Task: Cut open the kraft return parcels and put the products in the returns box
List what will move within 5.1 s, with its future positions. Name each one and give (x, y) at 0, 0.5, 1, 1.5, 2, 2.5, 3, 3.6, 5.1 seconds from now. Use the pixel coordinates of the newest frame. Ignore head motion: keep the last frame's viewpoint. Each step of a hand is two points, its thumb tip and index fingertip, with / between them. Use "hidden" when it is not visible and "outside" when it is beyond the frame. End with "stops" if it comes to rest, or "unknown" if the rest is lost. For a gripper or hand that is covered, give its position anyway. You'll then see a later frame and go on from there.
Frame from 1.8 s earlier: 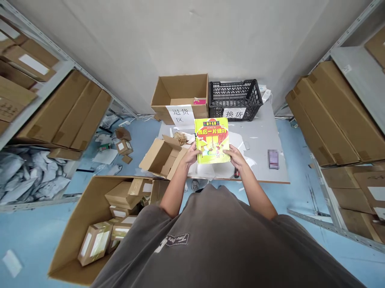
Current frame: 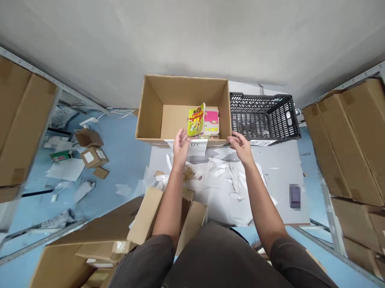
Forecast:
small open cardboard box: (167, 218) (167, 218) (167, 218) (167, 218) (176, 214) (175, 214) (196, 214) outside hidden
white wrapping sheet: (220, 200) (220, 200) (209, 201) (222, 209) (213, 197) (183, 200) (198, 195) (320, 245) hidden
left hand: (189, 137)/(184, 126) (223, 189)/(217, 176) (217, 216)/(216, 209) (235, 238)/(233, 226) (167, 245)/(167, 229) (158, 247)/(164, 237) (179, 253)/(183, 250) outside outside
right hand: (230, 138)/(231, 131) (242, 185)/(241, 179) (228, 218)/(227, 207) (234, 238)/(233, 225) (199, 259)/(209, 240) (174, 239)/(168, 226) (201, 245)/(200, 234) outside outside

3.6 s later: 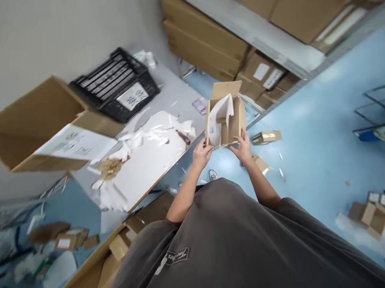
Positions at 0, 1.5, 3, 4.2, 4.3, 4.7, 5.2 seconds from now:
small taped kraft parcel: (125, 246) (125, 246) (132, 238) (122, 221) (128, 201) (153, 164) (147, 165)
left hand: (212, 149)/(214, 149) outside (139, 238)/(133, 250) (128, 234)/(100, 231) (134, 216)/(110, 209) (154, 172)/(145, 158) (148, 166)/(152, 157)
right hand: (229, 146)/(231, 140) (132, 259)/(100, 270) (140, 237)/(129, 248) (132, 219)/(99, 226) (141, 200)/(112, 199) (167, 162)/(152, 153) (167, 169)/(152, 161)

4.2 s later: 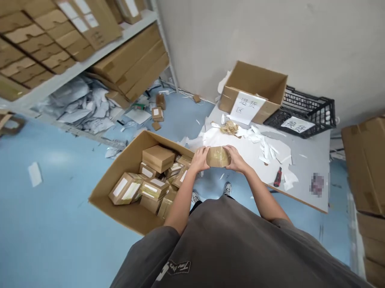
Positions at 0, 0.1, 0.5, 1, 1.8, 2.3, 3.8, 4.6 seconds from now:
small taped kraft parcel: (218, 157) (230, 155) (250, 157) (245, 153) (248, 151) (250, 151) (252, 155) (255, 156)
left hand: (209, 165)/(211, 147) (221, 164)/(225, 146) (246, 161)/(254, 150) (248, 155)/(256, 155) (244, 161)/(246, 152) (249, 150)/(246, 141) (247, 159)/(248, 151) (251, 158)/(253, 148)
right hand: (226, 167)/(221, 147) (238, 166)/(236, 147) (258, 171)/(259, 154) (249, 171)/(250, 156) (249, 164)/(252, 155) (257, 149)/(259, 145) (260, 162)/(259, 153) (264, 162)/(265, 154)

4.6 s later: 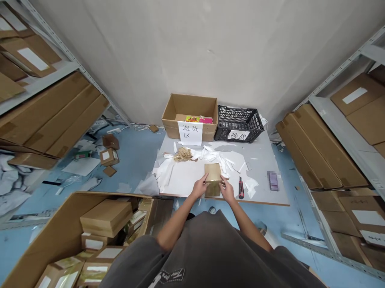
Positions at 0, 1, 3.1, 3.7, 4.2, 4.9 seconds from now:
small taped kraft parcel: (212, 179) (214, 181) (221, 183) (221, 183) (225, 181) (213, 179)
red and black utility knife: (241, 188) (241, 186) (231, 207) hidden hidden (228, 177)
left hand: (207, 183)/(207, 172) (209, 192)/(204, 170) (218, 193)/(215, 172) (218, 192)/(214, 171) (223, 193)/(214, 173) (217, 190)/(218, 180)
right hand: (220, 184)/(219, 174) (244, 188)/(245, 187) (222, 201)/(225, 200) (226, 208)/(225, 204) (240, 210)/(240, 209) (223, 179)/(227, 176)

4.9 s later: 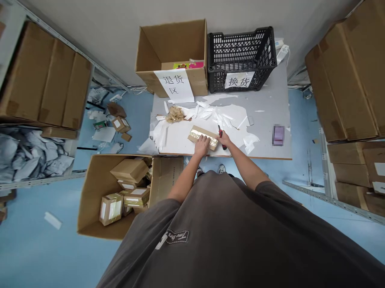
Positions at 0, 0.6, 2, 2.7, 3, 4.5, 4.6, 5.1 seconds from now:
small taped kraft parcel: (203, 138) (202, 143) (202, 143) (201, 145) stops
red and black utility knife: (221, 136) (225, 151) (219, 148) (247, 135) (228, 146) (222, 153) stops
left hand: (207, 149)/(209, 139) (208, 151)/(210, 142) (207, 142)/(202, 134) (206, 142)/(203, 136) (206, 142)/(202, 136) (205, 155)/(207, 146) stops
right hand: (215, 138)/(220, 135) (220, 146)/(220, 148) (218, 148)/(219, 148) (244, 137)/(246, 138) (224, 144)/(227, 144) (215, 150)/(217, 152) stops

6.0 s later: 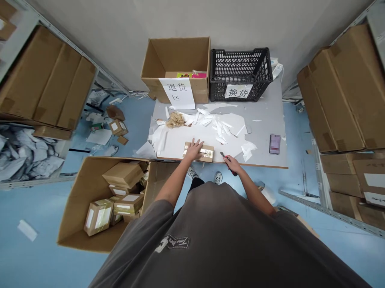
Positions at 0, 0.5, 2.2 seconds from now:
red and black utility knife: (227, 161) (219, 156) hidden
left hand: (202, 155)/(203, 141) (201, 152)/(202, 143) (205, 158)/(196, 148)
right hand: (223, 158)/(224, 161) (217, 157)/(216, 156) unknown

